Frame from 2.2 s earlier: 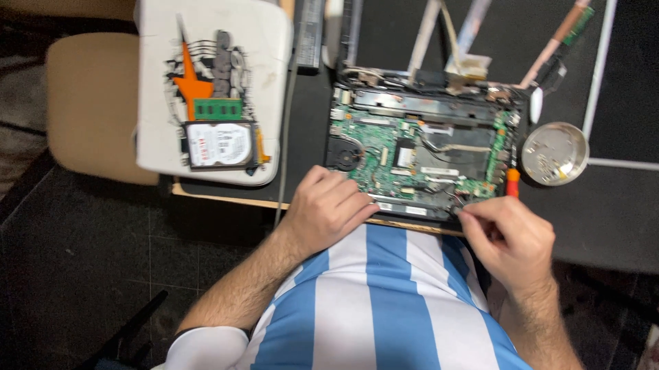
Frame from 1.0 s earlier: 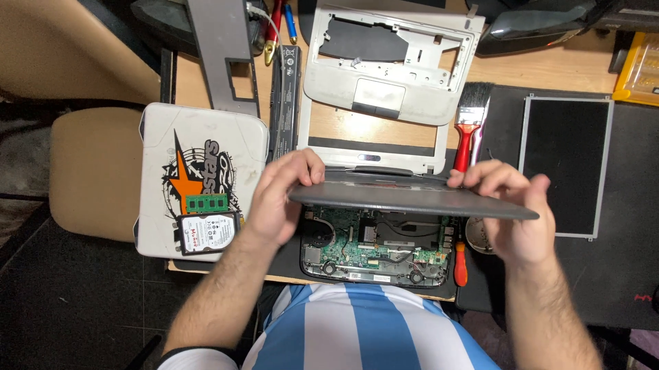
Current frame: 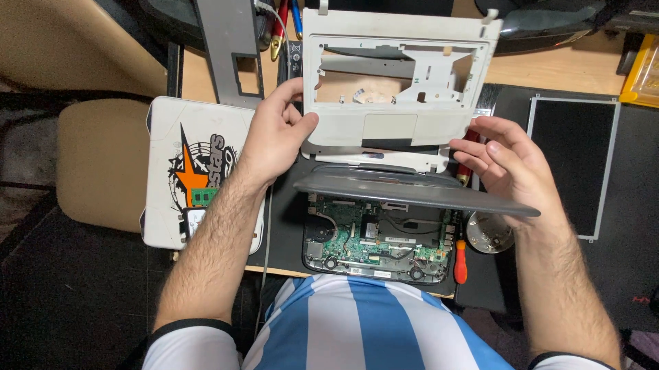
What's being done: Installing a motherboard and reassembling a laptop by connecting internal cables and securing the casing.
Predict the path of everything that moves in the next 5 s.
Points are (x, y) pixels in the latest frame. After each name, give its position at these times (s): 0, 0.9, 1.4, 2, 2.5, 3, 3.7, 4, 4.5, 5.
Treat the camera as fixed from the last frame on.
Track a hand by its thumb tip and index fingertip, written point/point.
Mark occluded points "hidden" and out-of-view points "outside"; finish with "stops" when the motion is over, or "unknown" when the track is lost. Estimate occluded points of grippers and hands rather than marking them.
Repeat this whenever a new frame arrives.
open laptop chassis with black lid: (386, 209) (386, 209) (386, 209) (389, 192) (388, 190) (387, 180) stops
white palmrest cover with touchpad: (395, 84) (390, 358) (394, 322) (385, 310) (389, 306) (400, 251) (383, 258) (387, 247) (381, 247) (379, 241)
left hand: (313, 116)/(318, 86) (244, 330)/(248, 304) (263, 294)/(280, 248) (294, 138)/(307, 167) (300, 119)/(305, 136) (310, 281)/(314, 276) (307, 277)/(303, 262) (307, 269)/(305, 248) (310, 275)/(306, 241) (311, 272)/(305, 238)
right hand: (488, 146)/(479, 123) (548, 309)/(588, 292) (460, 329)/(436, 297) (438, 293)/(421, 274) (435, 299)/(423, 275) (466, 272)/(454, 255) (449, 299)/(471, 257) (453, 293)/(474, 250) (453, 285)/(464, 251) (451, 274)/(462, 245)

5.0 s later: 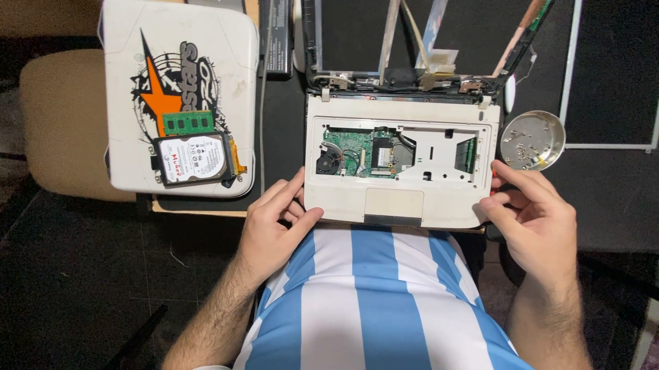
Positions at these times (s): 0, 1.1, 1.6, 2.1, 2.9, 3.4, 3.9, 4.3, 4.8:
white palmrest cover with touchpad: (399, 159) (397, 156) (397, 153) (397, 151) (401, 148) (400, 148) (397, 144) (397, 145) (386, 154)
left hand: (317, 210)/(308, 169) (317, 187)/(305, 143) (313, 145)/(315, 101) (309, 148)/(312, 102) (317, 108)/(316, 102) (322, 110)/(315, 104) (316, 111)/(308, 84) (308, 115)/(318, 84) (300, 142)/(307, 115)
right hand: (485, 201)/(499, 164) (460, 188)/(483, 146) (481, 152)/(488, 118) (488, 150)/(487, 106) (484, 117)/(493, 111) (484, 112)/(494, 111) (525, 124)/(534, 122) (493, 189)/(489, 178) (467, 181)/(474, 141)

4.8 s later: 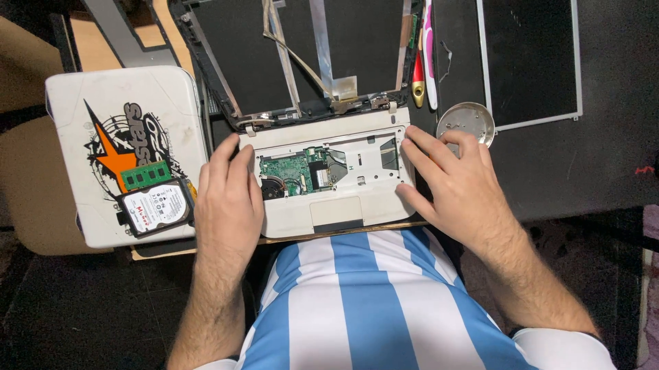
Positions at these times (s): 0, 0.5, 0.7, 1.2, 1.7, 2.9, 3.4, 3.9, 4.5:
open laptop chassis with black lid: (319, 113) (319, 113) (319, 113) (321, 116) (325, 134) (338, 138) (323, 152) (323, 152) (331, 160)
white palmrest cover with touchpad: (329, 171) (330, 171) (330, 172) (337, 176) (346, 185) (345, 200) (332, 209) (342, 207) (344, 215)
left hand: (250, 175)/(251, 149) (270, 227)/(248, 155) (270, 225)/(248, 156) (266, 214)/(237, 172) (283, 233)/(286, 210) (285, 244)/(280, 211) (244, 208)/(264, 196) (266, 207)/(266, 185) (266, 198)/(265, 181)
right hand: (408, 181)/(405, 144) (411, 199)/(405, 133) (409, 200)/(403, 137) (417, 219)/(428, 169) (422, 208)/(405, 204) (432, 183)/(408, 169) (416, 188)/(396, 172) (409, 170)/(398, 151) (407, 159)/(400, 153)

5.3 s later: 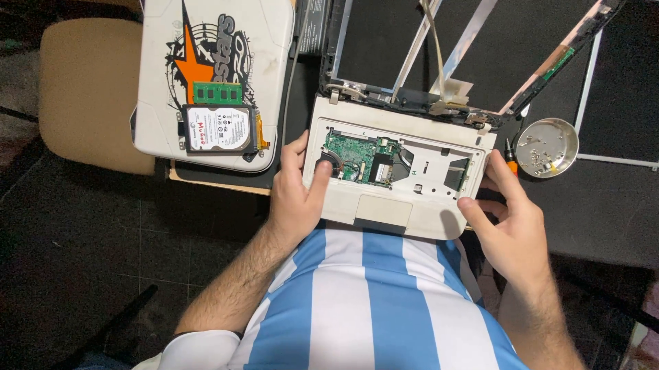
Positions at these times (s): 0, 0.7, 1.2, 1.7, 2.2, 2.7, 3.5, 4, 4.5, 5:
open laptop chassis with black lid: (410, 106) (415, 105) (420, 85) stops
white palmrest cover with touchpad: (395, 170) (401, 168) (404, 152) (407, 151) (408, 142) stops
green RAM module: (217, 94) (217, 94) (217, 94) (217, 94) (217, 94) (217, 94) (228, 99) (361, 163) (363, 137) (361, 119)
left hand: (323, 164)/(308, 135) (361, 198)/(310, 130) (365, 208)/(367, 185) (356, 205)/(354, 196) (343, 190)/(342, 193) (283, 141)/(272, 131) (229, 100)/(227, 95) (363, 164)/(357, 129) (343, 138)/(347, 133) (342, 122)/(345, 120)
right hand: (465, 200)/(495, 153) (448, 227)/(474, 171) (431, 215)/(436, 201) (446, 212)/(448, 215) (438, 207)/(439, 214) (417, 196)/(413, 198) (372, 191)/(372, 190) (382, 168)/(393, 158) (383, 149)/(381, 140) (380, 128)/(377, 131)

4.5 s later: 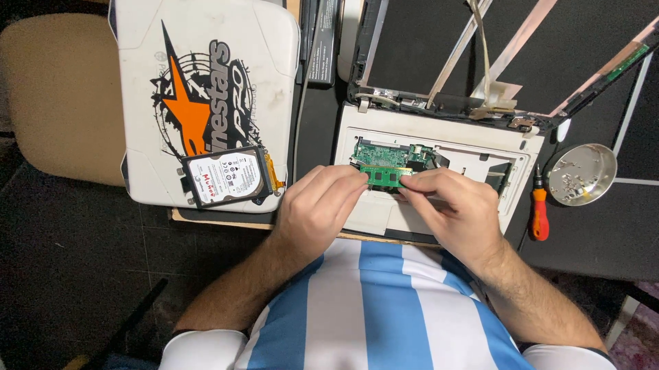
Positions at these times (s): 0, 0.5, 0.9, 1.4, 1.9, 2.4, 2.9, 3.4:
green RAM module: (385, 177) (382, 156) stops
left hand: (364, 181)/(370, 179) (362, 161)/(366, 162) (363, 160)/(366, 157) (366, 156)/(359, 148) (368, 160)/(358, 149) (367, 165)/(365, 140) (368, 167)/(367, 139) (297, 206)/(277, 157)
right hand: (407, 186)/(405, 179) (403, 164)/(401, 169) (402, 160)/(403, 168) (403, 164)/(402, 163) (403, 163)/(399, 165) (406, 166)/(398, 163) (408, 169)/(402, 168) (427, 209)/(427, 215)

